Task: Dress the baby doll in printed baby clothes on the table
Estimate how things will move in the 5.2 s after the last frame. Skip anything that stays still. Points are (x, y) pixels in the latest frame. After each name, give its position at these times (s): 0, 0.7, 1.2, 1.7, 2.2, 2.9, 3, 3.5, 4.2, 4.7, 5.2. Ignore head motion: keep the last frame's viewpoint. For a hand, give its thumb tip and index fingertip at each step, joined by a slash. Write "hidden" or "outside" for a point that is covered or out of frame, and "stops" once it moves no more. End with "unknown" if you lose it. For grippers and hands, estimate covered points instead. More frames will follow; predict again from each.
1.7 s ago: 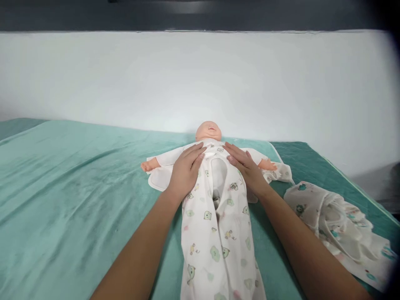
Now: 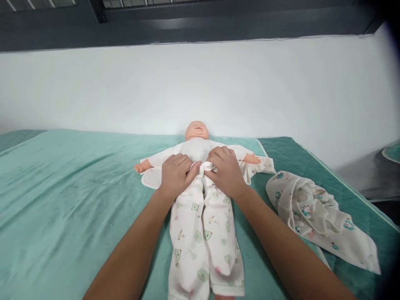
white baby pants with green animal print: (205, 223) (206, 236) (205, 236) (207, 235) (206, 236) (205, 231) (205, 233) (205, 239) (206, 247) (208, 266) (202, 277)
left hand: (197, 163)/(188, 174) (192, 176)/(185, 191) (193, 175)/(186, 188) (194, 175)/(187, 187) (195, 171)/(186, 184) (192, 182)/(182, 198) (191, 187)/(181, 202) (191, 184)/(182, 200) (186, 208)/(181, 222) (189, 241)/(185, 257) outside/(190, 251)
right hand: (206, 165)/(208, 167) (207, 171)/(213, 173) (207, 196)/(217, 194) (219, 185)/(230, 197) (222, 199)/(226, 198) (216, 190)/(222, 186) (215, 189)/(222, 187) (218, 210)/(221, 212) (219, 215)/(224, 219) (218, 229)/(222, 227) outside/(217, 271)

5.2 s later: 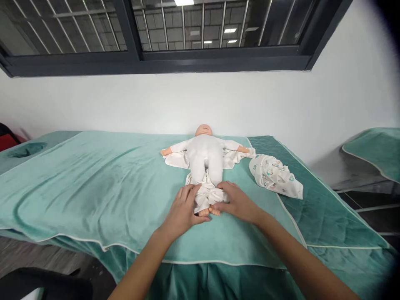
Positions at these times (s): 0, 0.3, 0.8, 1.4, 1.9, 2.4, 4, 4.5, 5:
white baby pants with green animal print: (208, 196) (210, 196) (217, 232) (234, 221) hidden hidden (171, 201) stops
baby doll with white cloth body: (205, 154) (205, 154) (205, 154) (205, 154) (205, 154) (205, 154) (205, 154) (199, 150) (142, 149)
left hand: (209, 221)/(202, 185) (209, 215)/(204, 181) (203, 247)/(211, 236) unknown
right hand: (213, 205)/(216, 194) (218, 212)/(221, 200) (243, 242)/(241, 226) unknown

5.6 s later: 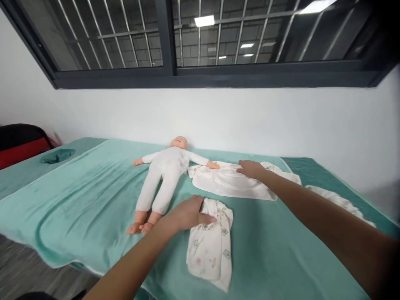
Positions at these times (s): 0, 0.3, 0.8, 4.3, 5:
white baby pants with green animal print: (211, 243) (223, 232) (272, 229) hidden hidden
white baby shirt with faint print: (234, 182) (242, 180) (336, 236) outside outside
left hand: (214, 216)/(207, 206) (234, 210)/(237, 192) (271, 199)/(283, 193) outside outside
right hand: (238, 170)/(240, 168) (253, 169)/(252, 166) (352, 236)/(321, 208) unknown

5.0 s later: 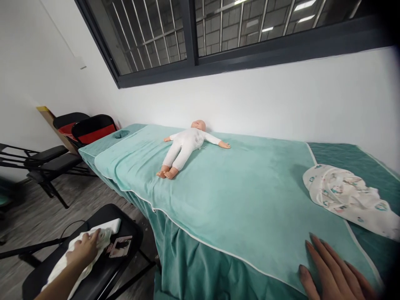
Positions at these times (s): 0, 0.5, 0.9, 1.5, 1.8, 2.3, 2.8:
white baby shirt with faint print: (75, 257) (81, 252) (88, 250) stops
left hand: (94, 244)/(97, 231) (96, 236)/(101, 225) (111, 246)/(129, 229) unknown

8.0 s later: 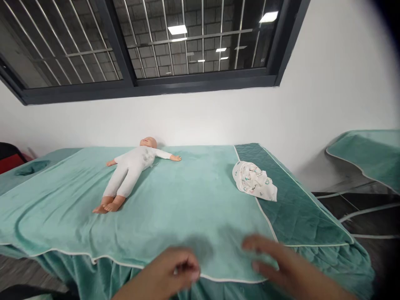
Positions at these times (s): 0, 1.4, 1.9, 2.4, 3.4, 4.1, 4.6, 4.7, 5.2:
white baby shirt with teal print: (259, 187) (210, 179) (217, 179) (212, 177) (198, 172) (203, 198) (198, 196) (199, 195) (199, 184)
crumpled white baby pants with teal print: (253, 177) (246, 164) (274, 174) (271, 186) (252, 178) stops
left hand: (199, 272)/(197, 276) (193, 165)/(206, 166) (194, 163)/(205, 164) unknown
right hand: (258, 265)/(246, 251) (252, 161)/(249, 157) (274, 165)/(279, 160) (256, 169)/(265, 154) (234, 148)/(226, 150) (206, 180)/(205, 174) (208, 181)/(210, 173) (209, 180)/(212, 171) (219, 183)/(228, 170)

